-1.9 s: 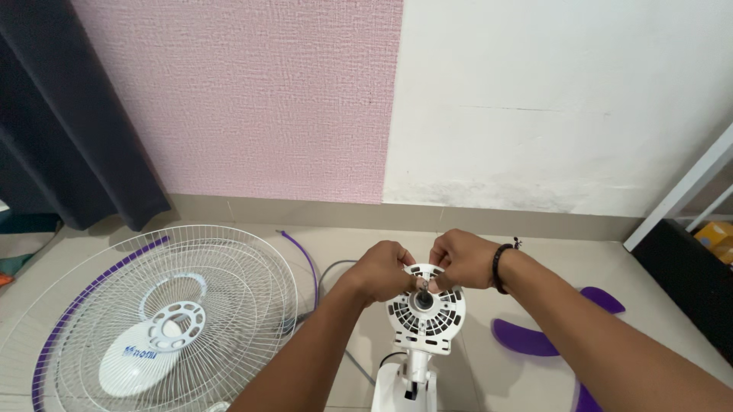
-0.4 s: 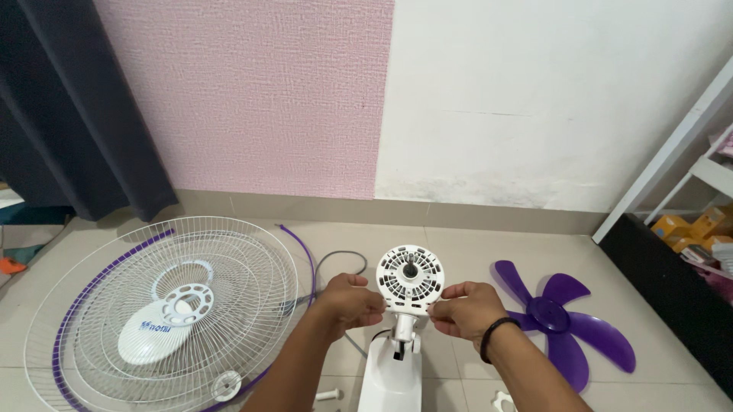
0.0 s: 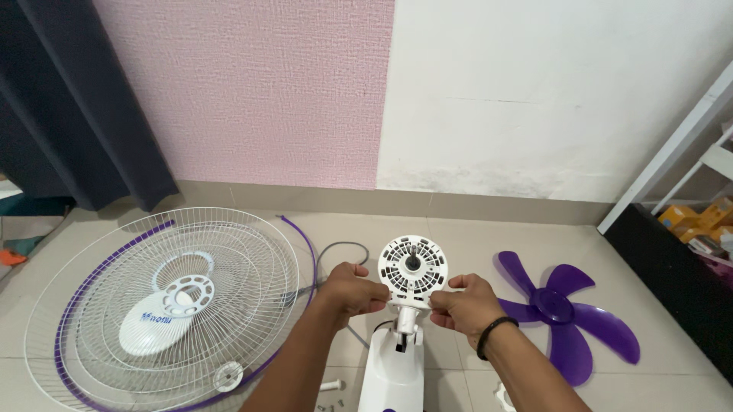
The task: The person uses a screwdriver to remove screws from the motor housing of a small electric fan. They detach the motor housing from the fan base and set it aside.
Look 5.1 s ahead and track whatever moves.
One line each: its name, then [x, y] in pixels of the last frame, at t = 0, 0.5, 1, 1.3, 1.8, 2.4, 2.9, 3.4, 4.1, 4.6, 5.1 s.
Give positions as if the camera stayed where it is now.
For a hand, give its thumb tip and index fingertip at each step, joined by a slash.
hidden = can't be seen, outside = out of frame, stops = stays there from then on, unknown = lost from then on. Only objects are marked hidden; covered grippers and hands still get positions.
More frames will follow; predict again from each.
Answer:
white fan motor housing with base: [410, 290] [411, 290] [410, 288] [412, 286] [410, 286] [410, 287] [415, 283] [424, 279] [434, 280] [435, 273] [437, 274]
left hand: [387, 295]/[364, 274] [394, 295]/[368, 275] [397, 293]/[372, 278] [403, 292]/[381, 283] [394, 295]/[385, 284] [395, 295]/[384, 286] [427, 309]/[376, 263] [426, 310]/[402, 251] [439, 305]/[408, 250] stops
right hand: [432, 300]/[447, 286] [431, 299]/[442, 290] [428, 292]/[434, 303] [426, 294]/[432, 305] [434, 295]/[434, 298] [431, 295]/[433, 304] [434, 296]/[433, 302] [439, 258]/[450, 267] [433, 252]/[441, 248] stops

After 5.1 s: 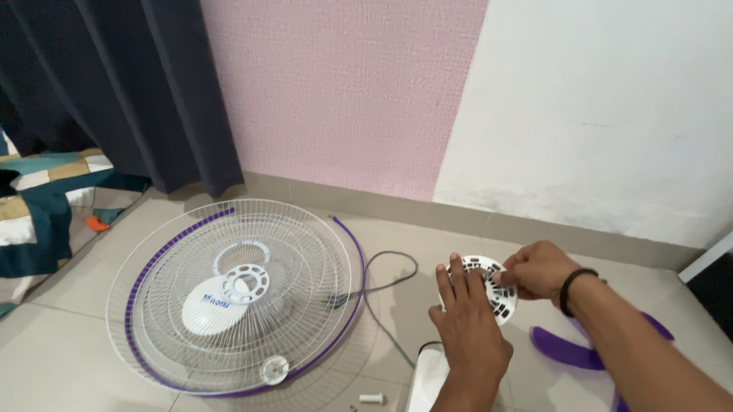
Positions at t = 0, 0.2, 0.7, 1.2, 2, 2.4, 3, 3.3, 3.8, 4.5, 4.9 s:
left hand: [494, 341]/[475, 273] [495, 341]/[474, 270] [496, 337]/[460, 277] [506, 338]/[444, 279] stops
right hand: [498, 278]/[503, 279] [496, 272]/[504, 276] [488, 261]/[500, 265] [475, 261]/[475, 258] [479, 272]/[479, 263] [477, 277]/[481, 263] [477, 277]/[483, 261] [451, 253]/[484, 264] [453, 246]/[478, 263] [455, 243]/[474, 257] [467, 247]/[485, 261]

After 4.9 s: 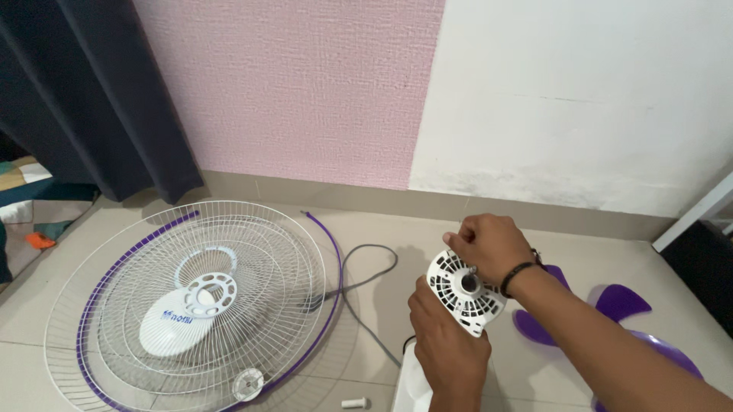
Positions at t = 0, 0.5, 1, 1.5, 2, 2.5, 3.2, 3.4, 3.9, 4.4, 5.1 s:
white fan motor housing with base: [468, 302] [469, 303] [463, 301] [456, 302] [458, 284] [485, 286] [451, 287] [433, 283] [412, 293] [425, 296] [434, 307]
left hand: [481, 326]/[424, 276] [484, 339]/[426, 282] [481, 333]/[421, 282] [485, 327]/[409, 282] [449, 239]/[444, 243] [467, 333]/[478, 309] [457, 353]/[426, 320] [446, 355]/[415, 321] [389, 249]/[375, 221] [441, 282]/[440, 257] [454, 292]/[448, 284]
right hand: [445, 238]/[465, 252] [440, 226]/[469, 254] [442, 233]/[463, 249] [502, 250]/[507, 279] [496, 269]/[502, 312] [468, 328]/[475, 346] [439, 295]/[480, 321] [419, 293]/[451, 302] [416, 302]/[423, 279] [418, 305]/[435, 273] [418, 313]/[435, 285]

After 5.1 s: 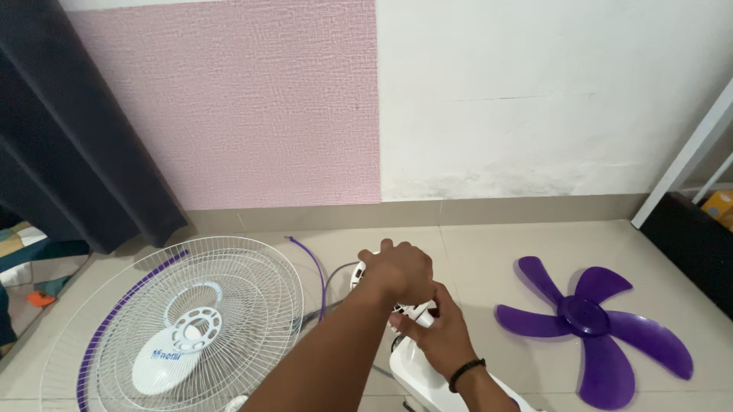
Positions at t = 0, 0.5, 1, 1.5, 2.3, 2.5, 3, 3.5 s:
white fan motor housing with base: [410, 311] [412, 312] [405, 324] [420, 325] [421, 325] [418, 325] [416, 318] [402, 300]
black and yellow screwdriver: [408, 406] [408, 406] [408, 406] [408, 406] [405, 405] [405, 405] [463, 328] [534, 365]
left hand: [425, 295]/[421, 287] [440, 298]/[423, 291] [438, 300]/[423, 291] [430, 296]/[428, 286] [428, 299]/[427, 289] [425, 299]/[424, 289] [412, 290]/[406, 265] [411, 303]/[411, 248]
right hand: [393, 319]/[411, 290] [392, 319]/[433, 306] [409, 316]/[446, 301] outside/[413, 404] outside [419, 411]/[414, 402] [466, 320]/[459, 304] [455, 306]/[448, 307]

